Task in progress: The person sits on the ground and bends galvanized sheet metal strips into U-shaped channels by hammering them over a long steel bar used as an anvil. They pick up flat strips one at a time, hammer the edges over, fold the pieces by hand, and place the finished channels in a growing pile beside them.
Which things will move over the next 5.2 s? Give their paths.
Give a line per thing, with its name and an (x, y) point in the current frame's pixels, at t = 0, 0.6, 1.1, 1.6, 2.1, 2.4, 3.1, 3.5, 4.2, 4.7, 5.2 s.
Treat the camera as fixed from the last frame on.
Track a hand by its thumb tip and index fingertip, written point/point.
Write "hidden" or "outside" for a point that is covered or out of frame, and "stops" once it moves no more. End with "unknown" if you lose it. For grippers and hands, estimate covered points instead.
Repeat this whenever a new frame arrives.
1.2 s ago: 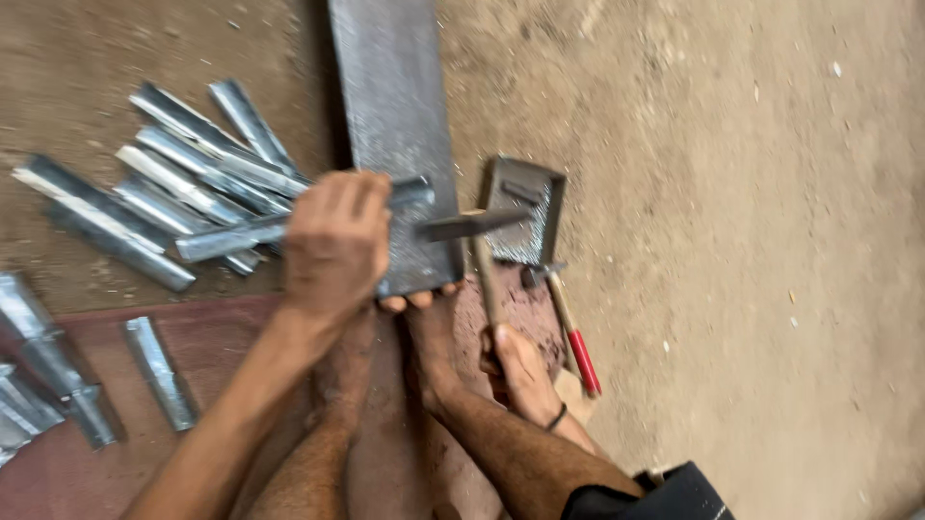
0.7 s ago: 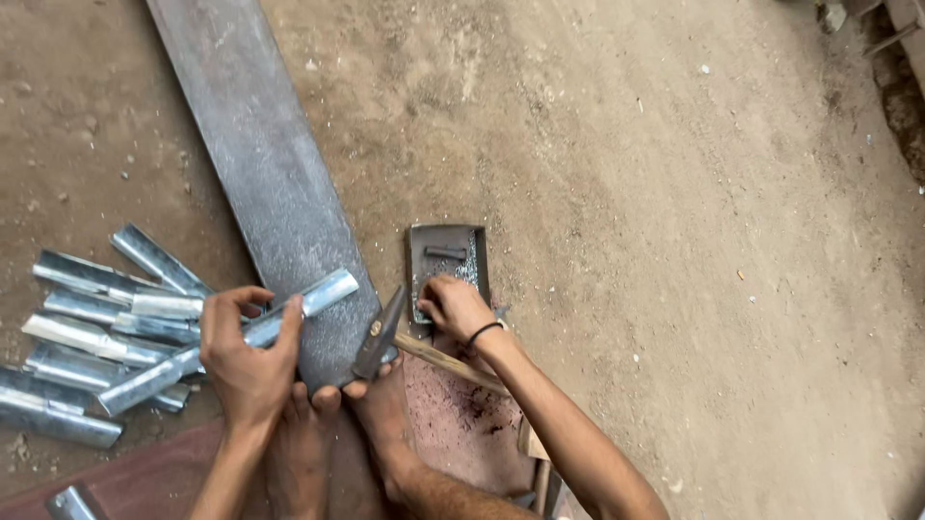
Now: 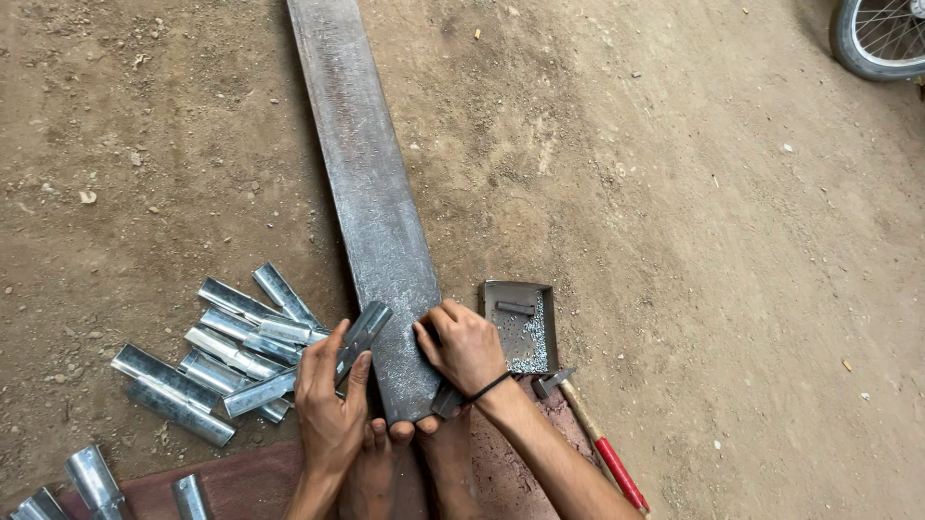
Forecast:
wooden-handled cross-peen hammer: (460, 396) (492, 400) (494, 402) (485, 418) (486, 417) (491, 422) (479, 367) (470, 371) (472, 357) (483, 365) (712, 309)
galvanized metal channel piece: (354, 342) (321, 337) (335, 336) (373, 346) (360, 354) (375, 361) (385, 356) stops
left hand: (366, 356)/(347, 325) (339, 346)/(324, 321) (355, 347)/(336, 322) (389, 356)/(378, 330) (383, 355)/(367, 333) (391, 368)/(371, 338) (401, 365)/(388, 334) (401, 366)/(389, 335) (402, 361)/(389, 329) stops
right hand: (418, 327)/(432, 323) (510, 420)/(527, 402) (520, 442)/(519, 445) (508, 454)/(513, 450) (501, 466)/(507, 450) (515, 480)/(515, 463) (520, 428)/(517, 424) (511, 429)/(515, 424) (508, 404)/(507, 418) (498, 406)/(500, 412) (601, 369)/(565, 356)

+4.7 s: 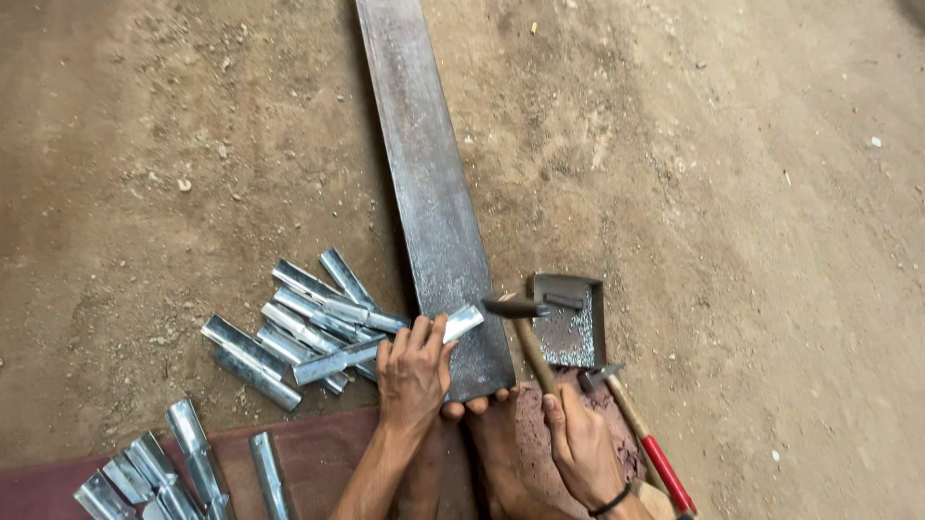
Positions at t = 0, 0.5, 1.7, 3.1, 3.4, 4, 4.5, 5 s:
wooden-handled cross-peen hammer: (533, 354) (782, 303) (508, 378) (508, 378) (509, 372) (527, 355) (539, 349) (516, 355)
galvanized metal channel piece: (441, 334) (442, 332) hidden outside stops
galvanized metal channel piece: (343, 360) (343, 360) (318, 364) (400, 311) (424, 326) (436, 335) stops
left hand: (452, 343)/(442, 313) (454, 340)/(441, 313) (297, 369)/(309, 346) (413, 318)/(393, 293) (431, 343)/(414, 313) (447, 347)/(433, 316) stops
right hand: (546, 395)/(548, 402) (659, 360)/(621, 346) (545, 351)/(557, 342) (474, 313)/(479, 304) (504, 372)/(512, 348) (573, 427)/(567, 449) (565, 423)/(567, 428) (565, 423)/(570, 426)

